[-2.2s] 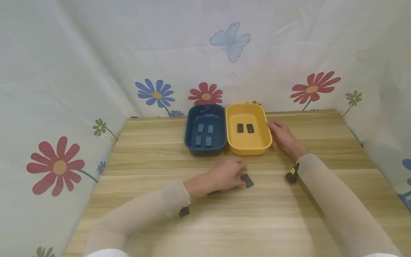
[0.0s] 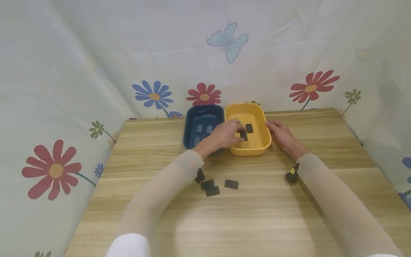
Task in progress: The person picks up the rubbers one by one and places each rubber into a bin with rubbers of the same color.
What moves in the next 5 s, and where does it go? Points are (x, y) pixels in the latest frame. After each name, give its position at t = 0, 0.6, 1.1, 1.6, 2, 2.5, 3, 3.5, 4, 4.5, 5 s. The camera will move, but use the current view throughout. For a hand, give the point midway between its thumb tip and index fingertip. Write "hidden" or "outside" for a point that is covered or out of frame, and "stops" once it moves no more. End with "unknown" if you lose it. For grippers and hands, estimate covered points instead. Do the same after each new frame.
black rectangular rubber: (231, 184) (231, 184) (231, 184) (231, 184) (231, 184) (231, 184) (231, 184) (231, 184) (231, 184) (237, 187) (240, 186)
left hand: (239, 136) (236, 136) (235, 139) (234, 140) (235, 140) (236, 139) (237, 139) (228, 169) (221, 179) (231, 183) (236, 186)

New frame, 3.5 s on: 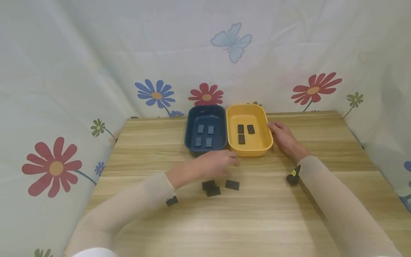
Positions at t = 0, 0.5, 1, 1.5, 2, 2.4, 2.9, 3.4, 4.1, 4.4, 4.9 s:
black rectangular rubber: (232, 185) (232, 185) (238, 187) (241, 187) (249, 165) (252, 142) (254, 137) (252, 139) stops
left hand: (230, 170) (223, 179) (233, 184) (237, 187) (244, 166) (248, 143) (250, 137) (248, 141) (249, 137) (244, 134) (226, 149)

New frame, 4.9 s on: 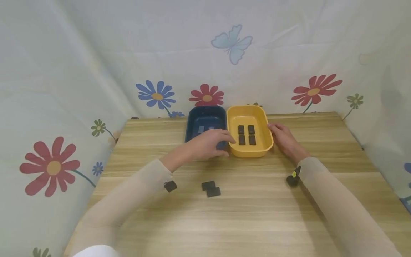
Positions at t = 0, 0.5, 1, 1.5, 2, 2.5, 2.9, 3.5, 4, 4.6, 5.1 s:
black rectangular rubber: (208, 186) (208, 186) (209, 185) (209, 185) (210, 186) (210, 183) (222, 164) (242, 139) (244, 144) stops
left hand: (227, 150) (205, 181) (204, 181) (205, 182) (206, 184) (205, 181) (217, 164) (237, 141) (239, 144) stops

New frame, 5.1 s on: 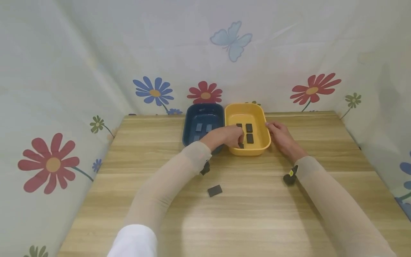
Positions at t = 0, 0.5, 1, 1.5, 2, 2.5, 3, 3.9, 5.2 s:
black rectangular rubber: (215, 191) (215, 191) (215, 191) (215, 191) (214, 190) (215, 190) (218, 188) (249, 138) (251, 145)
left hand: (236, 145) (239, 138) (230, 147) (216, 172) (212, 189) (211, 190) (213, 187) (244, 140) (247, 146)

